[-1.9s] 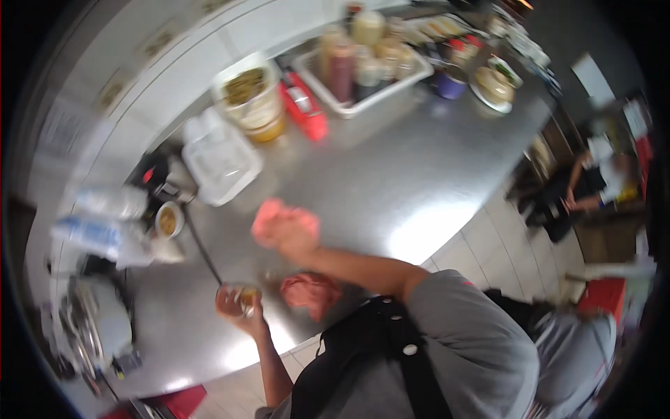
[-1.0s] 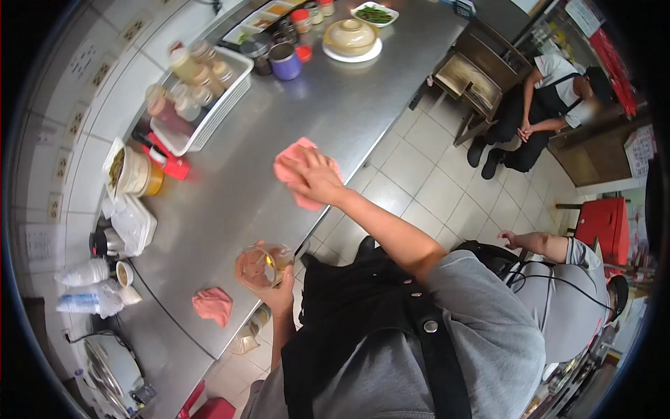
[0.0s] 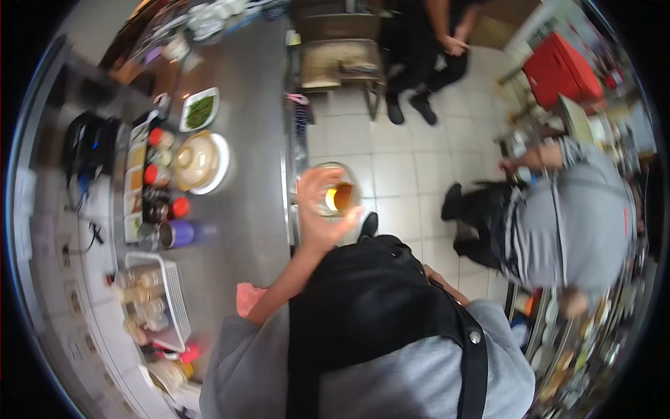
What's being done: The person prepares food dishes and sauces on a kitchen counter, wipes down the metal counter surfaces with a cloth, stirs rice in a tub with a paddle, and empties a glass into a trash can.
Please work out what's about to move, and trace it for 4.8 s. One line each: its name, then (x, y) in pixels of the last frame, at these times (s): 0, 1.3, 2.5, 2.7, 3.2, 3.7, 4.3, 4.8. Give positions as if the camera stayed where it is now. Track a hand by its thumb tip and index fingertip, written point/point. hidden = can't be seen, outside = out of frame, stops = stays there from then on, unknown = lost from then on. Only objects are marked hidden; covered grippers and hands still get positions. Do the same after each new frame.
clear drinking glass: (332, 193) (298, 144) outside outside outside outside outside (555, 14)
left hand: (356, 208)/(334, 172) (315, 155)/(280, 118) (502, 2)/outside (513, 3)/outside (514, 1)/outside outside (539, 2)/outside (556, 17)/(556, 14)
right hand: (411, 265)/(415, 265) (369, 138)/(365, 136) (494, 102)/(492, 104) (497, 106)/(495, 107) (513, 37)/(510, 38) (512, 38)/(510, 40) (525, 29)/(524, 32) (559, 13)/(561, 17)

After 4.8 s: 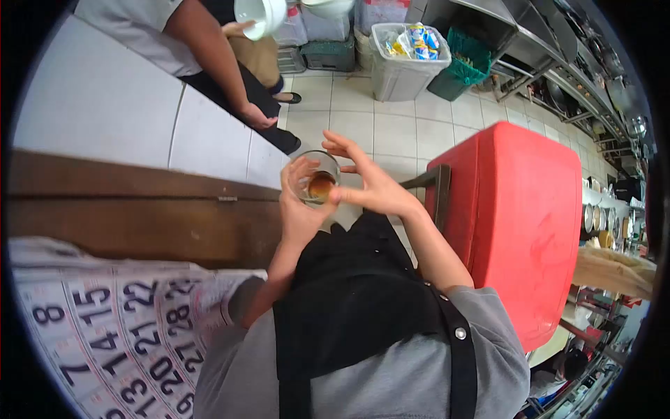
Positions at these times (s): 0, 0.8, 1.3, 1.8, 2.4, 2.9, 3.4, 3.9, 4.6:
clear drinking glass: (316, 179) (254, 128) (249, 15) (197, 31) (149, 45) (93, 98) (75, 139) hidden hidden
left hand: (340, 194)/(303, 156) (284, 132)/(240, 120) (258, 64)/(228, 62) (213, 77)/(200, 80) (103, 101)/(100, 102) (94, 115)/(90, 117) (79, 124)/(72, 128) (160, 73)/(159, 78) (175, 59)/(178, 60)
right hand: (333, 191)/(329, 133) (261, 138)/(229, 112) (252, 22)/(239, 14) (202, 31)/(188, 34) (152, 43)/(144, 49) (94, 96)/(88, 103) (75, 140)/(70, 144) (82, 193)/(79, 196) (78, 180)/(74, 181)

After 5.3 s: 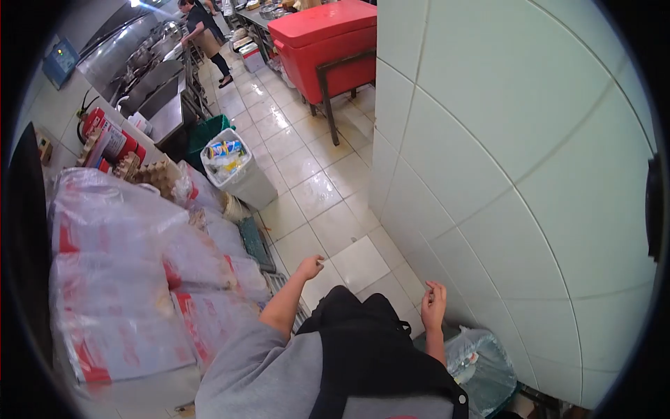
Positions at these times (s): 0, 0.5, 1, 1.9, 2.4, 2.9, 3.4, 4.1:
left hand: (323, 267)/(322, 258) (287, 248)/(286, 246) (256, 185)/(256, 187) (288, 151)/(287, 152) (327, 163)/(330, 164) (280, 183)/(282, 183) (269, 191)/(270, 194) (330, 14)/(329, 11)
right hand: (429, 295)/(428, 281) (383, 184)/(381, 182) (334, 139)/(333, 139) (342, 203)/(342, 206) (330, 247)/(330, 249) (358, 231)/(357, 234) (333, 144)/(334, 146) (380, 130)/(380, 134)

